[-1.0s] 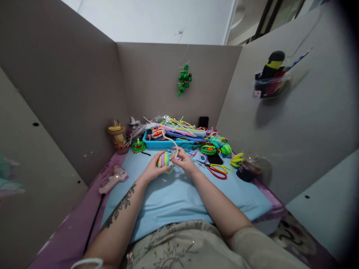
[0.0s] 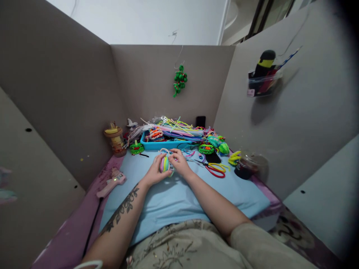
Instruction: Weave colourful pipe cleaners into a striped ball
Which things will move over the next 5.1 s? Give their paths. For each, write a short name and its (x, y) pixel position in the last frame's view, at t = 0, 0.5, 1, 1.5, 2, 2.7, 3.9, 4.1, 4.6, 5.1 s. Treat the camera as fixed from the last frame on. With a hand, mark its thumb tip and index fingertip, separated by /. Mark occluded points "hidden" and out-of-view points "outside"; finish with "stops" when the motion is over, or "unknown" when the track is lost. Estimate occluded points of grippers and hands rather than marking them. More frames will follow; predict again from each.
striped woven pipe cleaner ball: (165, 164) (167, 164) (167, 162) (165, 164) (167, 165) (171, 175) (166, 179) (165, 175) (171, 176) (166, 161)
left hand: (171, 172)/(167, 154) (168, 169)/(168, 155) (168, 169)/(165, 152) (171, 170)/(166, 154) (171, 173)/(168, 156) (168, 179)/(173, 162) (156, 178)/(170, 164) (155, 175)/(170, 162) (167, 178)/(173, 164) (169, 169)/(164, 153)
right hand: (169, 157)/(170, 161) (169, 157)/(170, 161) (169, 157)/(170, 161) (169, 160)/(169, 162) (177, 152)/(173, 150) (175, 158)/(172, 159) (186, 147)/(188, 153) (188, 145)/(189, 149) (173, 156)/(171, 157) (174, 155)/(176, 154)

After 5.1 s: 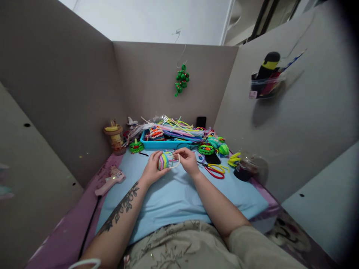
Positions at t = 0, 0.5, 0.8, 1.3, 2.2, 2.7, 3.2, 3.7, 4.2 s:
striped woven pipe cleaner ball: (165, 161) (165, 162) (165, 162) (164, 162) (166, 162) (165, 162) (163, 160) (156, 155) (159, 158)
left hand: (169, 169)/(163, 152) (168, 170)/(165, 153) (169, 170)/(165, 153) (169, 169)/(165, 154) (166, 165)/(164, 153) (167, 164)/(163, 153) (167, 165)/(163, 153) (162, 158)/(154, 150) (161, 158)/(156, 151)
right hand: (174, 155)/(176, 154) (169, 160)/(167, 158) (171, 168)/(166, 156) (171, 163)/(168, 151) (171, 160)/(170, 161) (170, 166)/(167, 163) (168, 159)/(170, 161) (167, 165)/(169, 170) (174, 166)/(170, 164)

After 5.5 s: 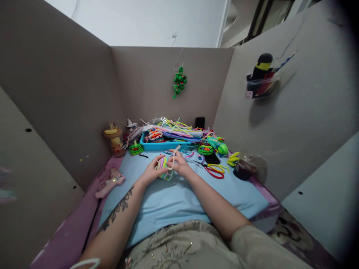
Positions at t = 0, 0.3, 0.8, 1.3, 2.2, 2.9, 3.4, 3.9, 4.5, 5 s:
striped woven pipe cleaner ball: (164, 167) (164, 166) (163, 164) (163, 163) (163, 163) (167, 167) (159, 159) (166, 160) (164, 164) (164, 166)
left hand: (168, 169)/(165, 156) (168, 171)/(166, 156) (168, 169)/(164, 156) (169, 171)/(165, 154) (169, 171)/(163, 155) (171, 176)/(168, 158) (168, 167)/(157, 154) (160, 159)/(160, 159) (158, 158)/(157, 162) (160, 161)/(160, 162)
right hand: (166, 164)/(168, 164) (168, 162)/(167, 165) (168, 163)/(168, 164) (169, 162)/(168, 162) (170, 162)/(169, 163) (171, 157)/(172, 158) (166, 163)/(165, 163) (167, 162)/(168, 165) (167, 166)/(168, 168) (168, 167)/(168, 168)

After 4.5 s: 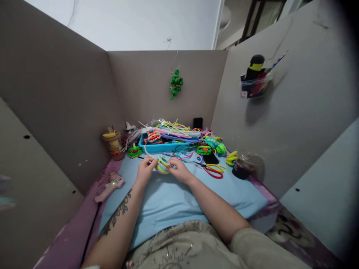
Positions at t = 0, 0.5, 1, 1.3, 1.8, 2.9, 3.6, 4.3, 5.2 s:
striped woven pipe cleaner ball: (163, 166) (163, 168) (165, 168) (166, 170) (166, 171) (164, 166) (159, 159) (160, 163) (160, 163)
left hand: (157, 160)/(156, 164) (159, 163)/(159, 164) (161, 164)/(160, 168) (162, 164)/(160, 169) (162, 166)/(161, 170) (160, 161)/(159, 164) (163, 163)/(155, 152) (164, 170)/(159, 154) (165, 169)/(158, 153)
right hand: (166, 168)/(167, 170) (167, 168)/(167, 170) (168, 167)/(168, 168) (167, 167)/(167, 165) (168, 170)/(168, 169) (166, 166)/(167, 167) (164, 164)/(165, 165) (171, 162)/(169, 158) (169, 165)/(165, 164)

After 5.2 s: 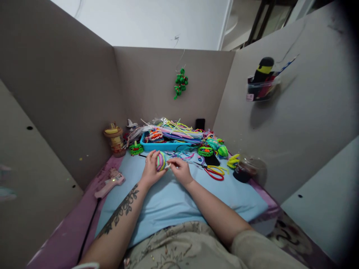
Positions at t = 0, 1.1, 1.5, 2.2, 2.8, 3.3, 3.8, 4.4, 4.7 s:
right hand: (171, 164)/(167, 163) (169, 168)/(166, 158) (169, 164)/(168, 166) (170, 161)/(168, 163) (170, 162)/(167, 160) (170, 163)/(168, 163) (171, 162)/(168, 158) (170, 158)/(170, 154) (166, 163)/(164, 162)

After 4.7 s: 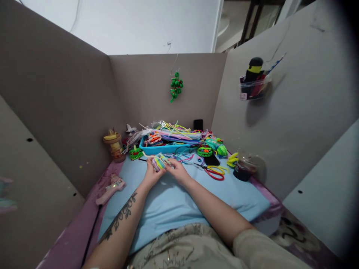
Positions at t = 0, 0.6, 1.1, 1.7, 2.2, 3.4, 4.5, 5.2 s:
striped woven pipe cleaner ball: (159, 162) (162, 168) (163, 173) (164, 172) (161, 167) (162, 164) (164, 159) (151, 158)
left hand: (164, 167)/(156, 157) (157, 162)/(155, 166) (159, 164)/(156, 167) (161, 167)/(156, 167) (155, 163)/(152, 164) (166, 175)/(155, 152) (158, 161)/(159, 160) (159, 163)/(147, 152)
right hand: (165, 166)/(164, 166) (166, 169)/(166, 171) (166, 172)/(165, 172) (166, 171)/(167, 168) (170, 164)/(168, 161) (170, 161)/(170, 158) (166, 170)/(163, 171) (160, 181)/(158, 181)

